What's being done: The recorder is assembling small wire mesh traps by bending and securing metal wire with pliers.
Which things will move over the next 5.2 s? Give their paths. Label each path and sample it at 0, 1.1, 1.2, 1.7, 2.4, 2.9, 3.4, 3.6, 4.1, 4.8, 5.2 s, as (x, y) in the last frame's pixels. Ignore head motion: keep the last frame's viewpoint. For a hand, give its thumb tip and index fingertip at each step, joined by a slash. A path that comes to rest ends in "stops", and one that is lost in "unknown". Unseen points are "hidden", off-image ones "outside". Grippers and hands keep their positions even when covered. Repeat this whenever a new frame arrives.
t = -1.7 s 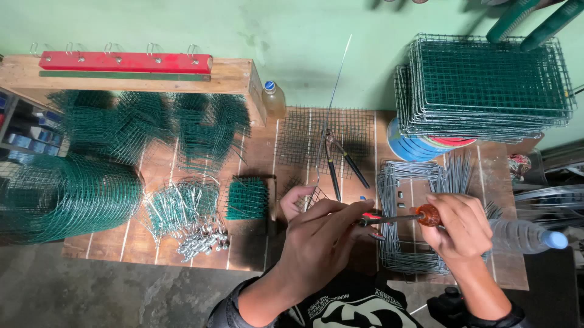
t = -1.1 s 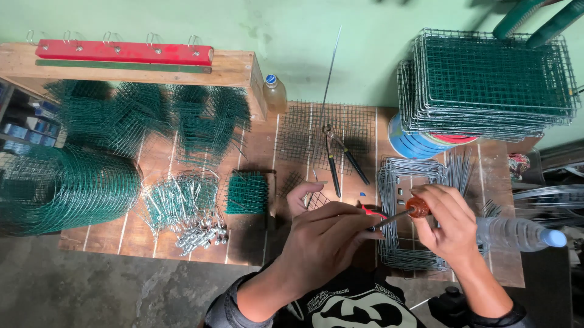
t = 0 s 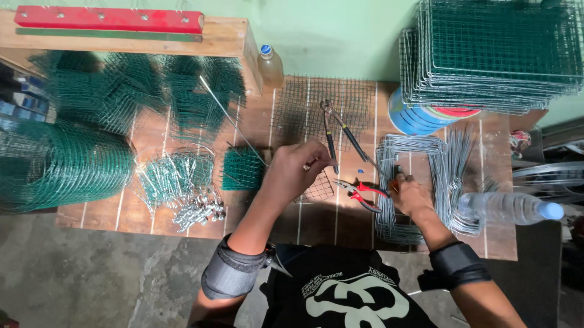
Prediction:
red-handled long-nose pliers: (358, 191) (368, 185) (383, 175) (401, 177) (396, 186) (403, 191) (407, 195) (407, 195) (411, 175) (348, 192) (351, 198)
small mesh trap door with long wire: (316, 184) (323, 180) (326, 181) (327, 188) (325, 200) (330, 202) (335, 208) (336, 210) (340, 196) (341, 171) (340, 180)
left hand: (329, 160)/(324, 156) (342, 165)/(345, 152) (347, 168)/(354, 151) (354, 181)/(366, 139) (354, 198)/(370, 171) (358, 201)/(376, 178) (362, 206)/(381, 182) (369, 209)/(387, 181) (363, 178)/(373, 143) (340, 146)/(341, 133) (356, 158)/(359, 131)
right hand: (391, 191)/(399, 176) (366, 195)/(370, 186) (379, 186)/(384, 181) (389, 192)/(401, 175) (391, 190)/(409, 180) (394, 192)/(412, 185) (399, 195)/(411, 189) (402, 192)/(412, 190) (400, 185)/(408, 175) (356, 211)/(350, 197) (359, 186)/(357, 172)

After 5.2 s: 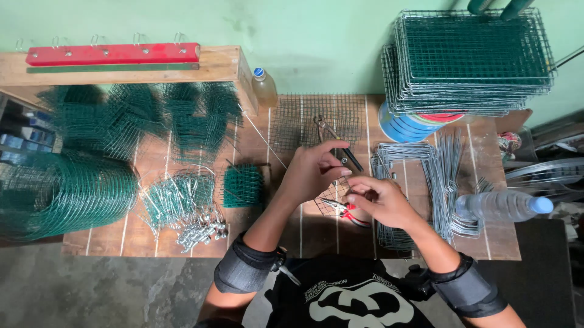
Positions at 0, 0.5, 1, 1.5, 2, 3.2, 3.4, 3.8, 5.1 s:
orange-handled screwdriver: (394, 190) (394, 190) (397, 192) (400, 188) (359, 189) (355, 185) (355, 186) (354, 188) (348, 190)
small mesh trap door with long wire: (333, 193) (339, 169) (316, 184) (310, 186) (309, 186) (311, 186) (311, 186) (311, 185) (307, 188)
left hand: (346, 172)/(346, 145) (326, 148)/(329, 134) (315, 157)/(320, 152) (308, 154)/(311, 146) (306, 151)/(307, 134) (308, 153)/(308, 137) (308, 154)/(308, 137) (308, 153)/(308, 140) (302, 151)/(300, 141)
right hand: (352, 198)/(349, 185) (351, 180)/(349, 178) (392, 197)/(399, 192) (401, 197)/(410, 188) (363, 201)/(365, 183) (359, 197)/(367, 179) (358, 199)/(365, 181) (356, 201)/(362, 184) (353, 203)/(359, 189)

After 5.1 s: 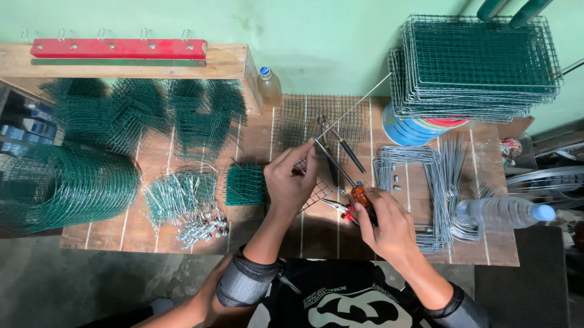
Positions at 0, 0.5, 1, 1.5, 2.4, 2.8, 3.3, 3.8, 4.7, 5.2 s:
orange-handled screwdriver: (357, 191) (353, 192) (351, 194) (356, 198) (361, 201) (362, 201) (359, 205) (356, 207) (353, 210) (351, 207)
small mesh trap door with long wire: (315, 188) (310, 188) (308, 188) (311, 184) (313, 189) (311, 184) (307, 194) (305, 189) stops
left hand: (312, 150)/(311, 139) (308, 148)/(306, 141) (305, 148)/(304, 141) (305, 158)/(304, 148) (305, 162)/(302, 158) (305, 163)/(302, 160) (303, 163)/(295, 157) stops
right hand: (360, 205)/(368, 191) (355, 205)/(364, 191) (352, 208)/(361, 192) (366, 211)/(361, 197) (371, 214)/(363, 200) (373, 214)/(363, 195) (369, 220)/(362, 199) (367, 223)/(361, 201) (362, 227)/(353, 200) (359, 224)/(351, 199)

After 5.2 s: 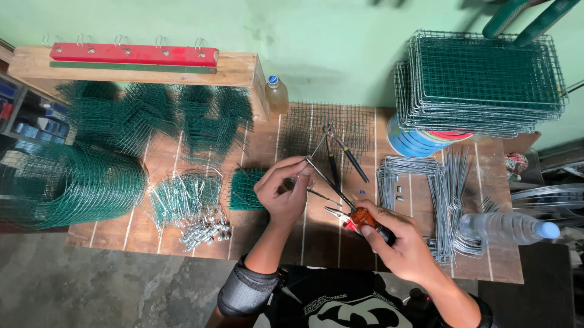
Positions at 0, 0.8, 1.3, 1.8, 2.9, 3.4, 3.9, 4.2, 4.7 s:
orange-handled screwdriver: (358, 213) (356, 212) (355, 207) (357, 202) (357, 208) (359, 208) (357, 207) (354, 211) (375, 204)
small mesh trap door with long wire: (310, 190) (310, 193) (306, 206) (303, 215) (302, 209) (302, 204) (294, 202) (301, 208) (295, 212)
left hand: (308, 167)/(304, 164) (303, 169)/(303, 160) (308, 169)/(308, 163) (312, 166)/(314, 171) (305, 165)/(308, 162) (308, 167)/(313, 160) (306, 168)/(307, 161) (305, 166)/(309, 162) (310, 169)/(317, 167)
right hand: (365, 230)/(357, 205) (362, 228)/(357, 203) (366, 232)/(362, 200) (384, 237)/(360, 199) (362, 232)/(365, 199) (364, 232)/(370, 200) (361, 228)/(361, 196) (355, 228)/(359, 201) (363, 227)/(374, 193)

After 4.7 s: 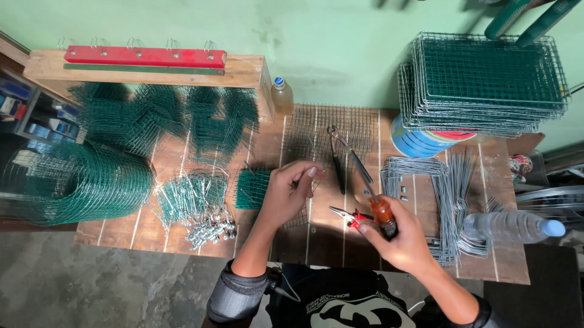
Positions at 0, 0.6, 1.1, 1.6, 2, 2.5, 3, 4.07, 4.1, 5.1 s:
orange-handled screwdriver: (378, 205) (371, 188) (362, 219) (391, 184) (401, 180) (413, 173) (406, 180) (410, 192) (410, 193) (428, 164)
small mesh trap door with long wire: (298, 212) (309, 235) (321, 239) (327, 240) (338, 237) (344, 235) (362, 222) (342, 220) (341, 220) (333, 243)
left hand: (314, 170)/(320, 168) (342, 200)/(342, 197) (346, 195)/(343, 196) (353, 206)/(352, 184) (352, 203)/(353, 188) (353, 207)/(355, 195) (354, 209)/(360, 179) (355, 192)/(363, 181) (356, 192)/(364, 182) (369, 200)/(375, 193)
right hand: (366, 227)/(376, 194) (349, 205)/(366, 189) (350, 216)/(364, 203) (365, 188)/(380, 180) (371, 180)/(387, 178) (376, 179)/(396, 177) (372, 182)/(388, 180) (376, 182)/(393, 178) (376, 183)/(393, 179) (385, 177)/(406, 167)

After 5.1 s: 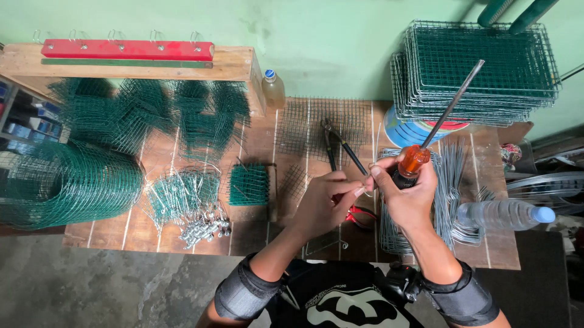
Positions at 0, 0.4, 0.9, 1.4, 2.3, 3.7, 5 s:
orange-handled screwdriver: (418, 154) (423, 149) (404, 153) (379, 192) (375, 195) (374, 198) (367, 204)
small mesh trap door with long wire: (325, 236) (326, 239) (324, 239) (297, 217) (295, 217) (298, 219) (291, 226)
left hand: (360, 192)/(366, 184) (362, 199)/(371, 192) (361, 198)/(370, 194) (319, 163)/(322, 159) (313, 157)/(315, 148) (309, 166)/(313, 148) (314, 169)/(315, 178)
right hand: (375, 168)/(397, 158) (377, 169)/(399, 154) (371, 176)/(388, 161) (379, 205)/(391, 192) (375, 207)/(386, 195) (374, 211)/(382, 197) (369, 216)/(382, 203)

